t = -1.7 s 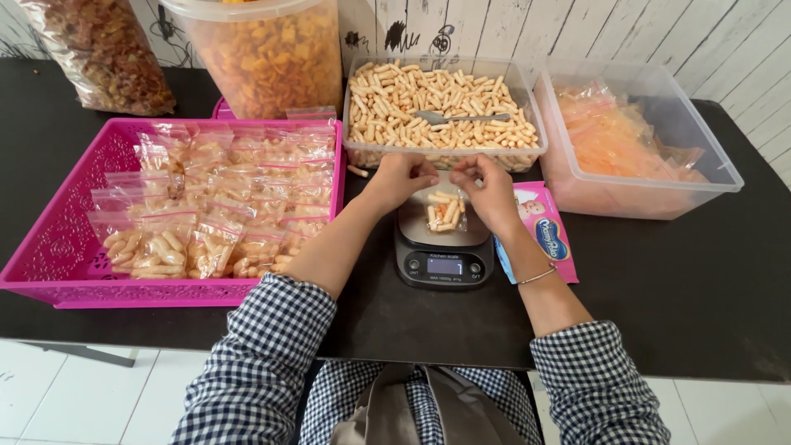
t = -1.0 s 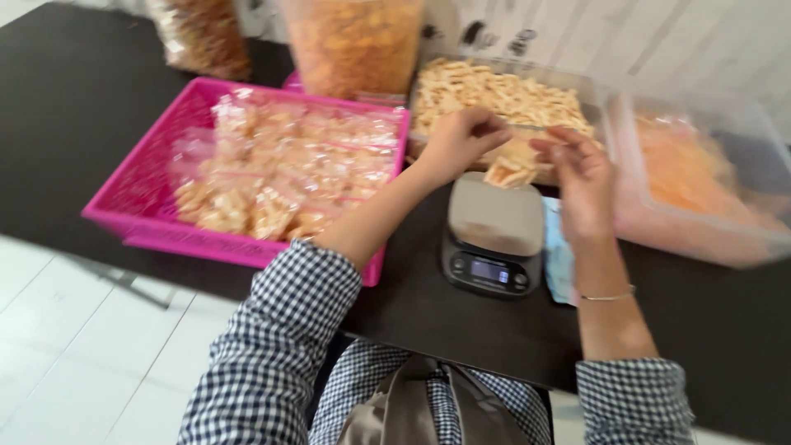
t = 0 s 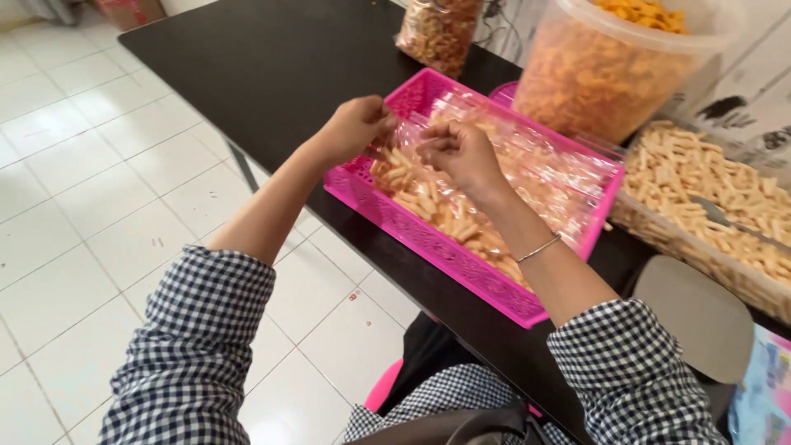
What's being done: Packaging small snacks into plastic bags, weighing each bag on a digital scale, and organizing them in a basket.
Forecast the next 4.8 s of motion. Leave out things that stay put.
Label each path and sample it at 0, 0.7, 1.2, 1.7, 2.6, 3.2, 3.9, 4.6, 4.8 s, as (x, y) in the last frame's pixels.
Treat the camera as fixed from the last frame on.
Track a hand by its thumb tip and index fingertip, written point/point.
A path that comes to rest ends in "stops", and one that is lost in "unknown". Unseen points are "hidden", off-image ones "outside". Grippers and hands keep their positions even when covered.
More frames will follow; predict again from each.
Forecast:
small zip bag of snack sticks: (398, 155) (391, 174) (401, 166) hidden hidden hidden hidden hidden hidden
left hand: (396, 120)/(391, 123) (390, 161)/(385, 157) (416, 136)/(414, 125) (637, 168)/(634, 159) outside outside outside outside outside
right hand: (422, 157)/(421, 133) (406, 184)/(405, 159) (439, 166)/(440, 145) (707, 200)/(721, 187) outside outside outside outside outside

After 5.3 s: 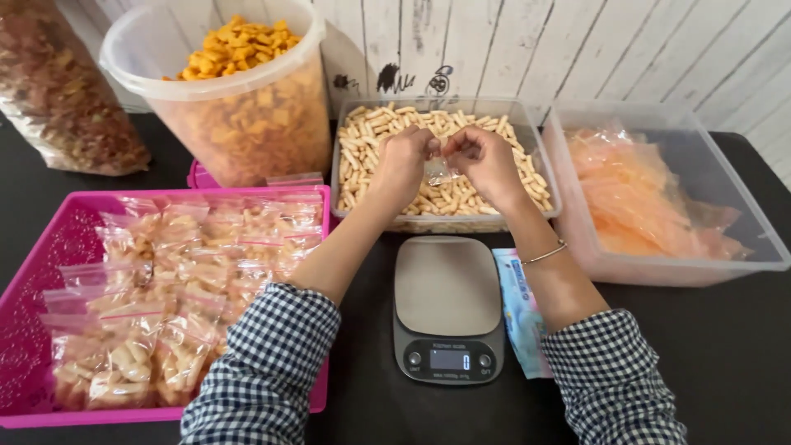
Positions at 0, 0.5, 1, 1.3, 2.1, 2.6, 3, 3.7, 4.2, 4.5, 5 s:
small zip bag of snack sticks: (440, 166) (439, 149) (434, 153) (428, 166) (421, 146) (415, 140) (411, 138) (407, 139) (413, 151) (415, 153) (395, 131)
metal spoon: (447, 177) (447, 177) (447, 177) (453, 175) (465, 170) (465, 153) (463, 170) (481, 154) (476, 135) (450, 136) (464, 145)
left hand: (439, 143)/(436, 155) (442, 171)/(439, 130) (422, 153)/(424, 139) (447, 178)/(439, 135) (436, 164)/(422, 130) (429, 147)/(413, 121) (430, 151)/(409, 116) (425, 152)/(398, 115) (430, 166)/(411, 133) (432, 166)/(414, 133) (414, 134)/(389, 113)
right hand: (447, 159)/(446, 148) (447, 144)/(448, 140) (445, 157)/(447, 151) (444, 167)/(444, 161) (488, 177)/(498, 166) (490, 135)/(496, 137) (484, 147)/(483, 147) (533, 133)/(529, 133) (523, 120)/(526, 115) (477, 120)/(480, 120) (495, 131)/(493, 126)

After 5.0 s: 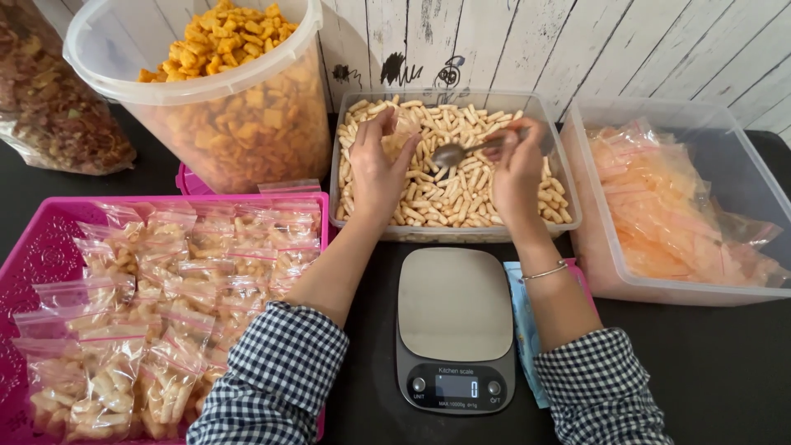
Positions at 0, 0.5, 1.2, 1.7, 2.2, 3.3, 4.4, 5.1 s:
small zip bag of snack sticks: (399, 132) (397, 132) (394, 132) (400, 134) (418, 149) (396, 133) (390, 133) (409, 148)
metal spoon: (476, 148) (451, 170) (453, 177) (493, 150) (498, 127) (472, 154) (467, 166) (482, 124)
left hand: (420, 136)/(393, 112) (416, 133)/(389, 107) (414, 131)/(386, 106) (423, 139)/(393, 109) (441, 161)/(416, 126) (414, 130)/(378, 98) (411, 129)/(375, 96) (432, 148)/(394, 109)
right hand: (511, 133)/(509, 128) (489, 150)/(488, 144) (482, 157)/(483, 151) (542, 137)/(546, 130) (553, 124)/(559, 117) (514, 134)/(514, 126) (516, 149)/(517, 144) (527, 125)/(535, 120)

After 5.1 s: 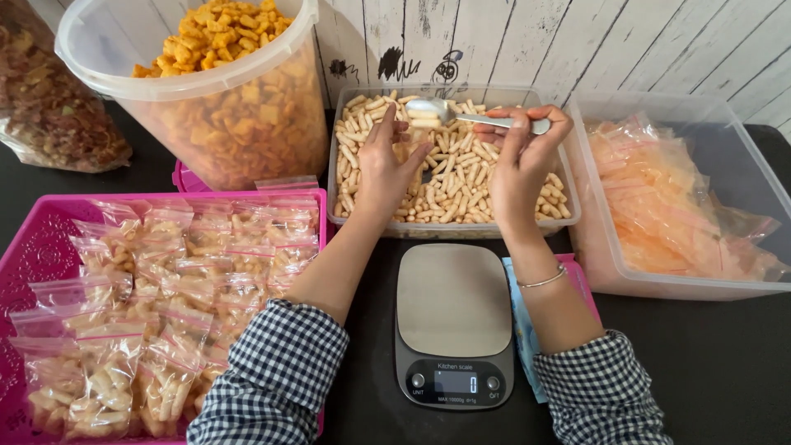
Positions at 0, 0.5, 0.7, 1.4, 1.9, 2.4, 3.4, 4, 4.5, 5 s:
small zip bag of snack sticks: (407, 143) (408, 144) (411, 142) (446, 180) (439, 213) (437, 254) (451, 280) stops
metal spoon: (480, 119) (485, 136) (470, 168) hidden hidden hidden (444, 201) stops
left hand: (429, 144)/(391, 104) (429, 142)/(394, 101) (434, 145)/(404, 103) (466, 160)/(451, 146) (451, 195)/(442, 182) (457, 228)/(447, 209) (441, 273)/(435, 254) (417, 236)/(413, 219) (414, 236)/(414, 223) (414, 239)/(415, 226)
right hand: (525, 119)/(533, 114) (528, 125)/(534, 119) (514, 144)/(524, 134) (438, 208)/(448, 170) (453, 206)/(453, 197) (444, 253)/(449, 238) (463, 259)/(471, 247) (489, 242)/(491, 234) (481, 248)/(482, 237) (467, 261)/(469, 243)

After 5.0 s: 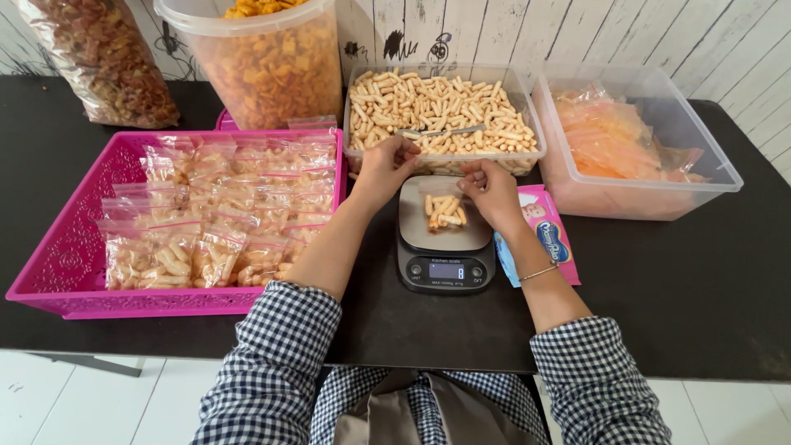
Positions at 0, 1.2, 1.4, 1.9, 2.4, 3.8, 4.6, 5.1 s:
small zip bag of snack sticks: (445, 208) (444, 206) (444, 204) (443, 195) (450, 131) (452, 122) (440, 140) (448, 171)
left hand: (416, 163)/(417, 152) (420, 167)/(419, 159) (421, 170)/(419, 160) (436, 184)/(426, 168) (443, 150)/(433, 142) (440, 104)/(437, 106) (443, 158)/(422, 157) (450, 177)/(439, 174)
right hand: (459, 185)/(461, 171) (444, 184)/(441, 175) (443, 190)/(443, 182) (453, 164)/(452, 163) (453, 137)/(466, 122) (469, 100)/(466, 104) (445, 146)/(449, 136) (456, 163)/(460, 156)

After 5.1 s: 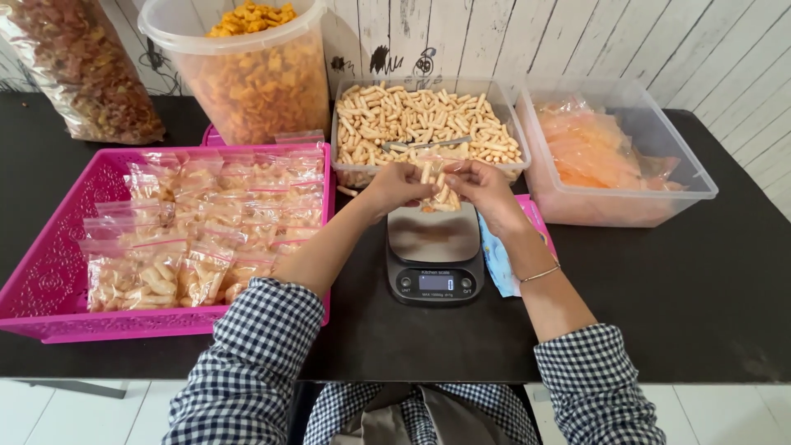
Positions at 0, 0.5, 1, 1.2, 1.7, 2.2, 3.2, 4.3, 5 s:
small zip bag of snack sticks: (436, 183) (431, 205) (433, 217) (434, 219) (433, 218) (433, 218) (450, 211) (341, 146) (101, 267)
left hand: (438, 189)/(427, 186) (426, 177)/(421, 180) (424, 193)/(419, 188) (423, 192)/(419, 178) (410, 177)/(406, 173) (409, 176)/(406, 174) (433, 193)/(428, 185) (312, 120)/(311, 121) (55, 226)/(63, 231)
right hand: (443, 176)/(447, 169) (444, 190)/(444, 191) (439, 207)/(446, 197) (455, 199)/(457, 186) (466, 191)/(468, 188) (464, 192)/(465, 191) (438, 185)/(440, 175) (359, 127)/(367, 120) (107, 253)/(95, 236)

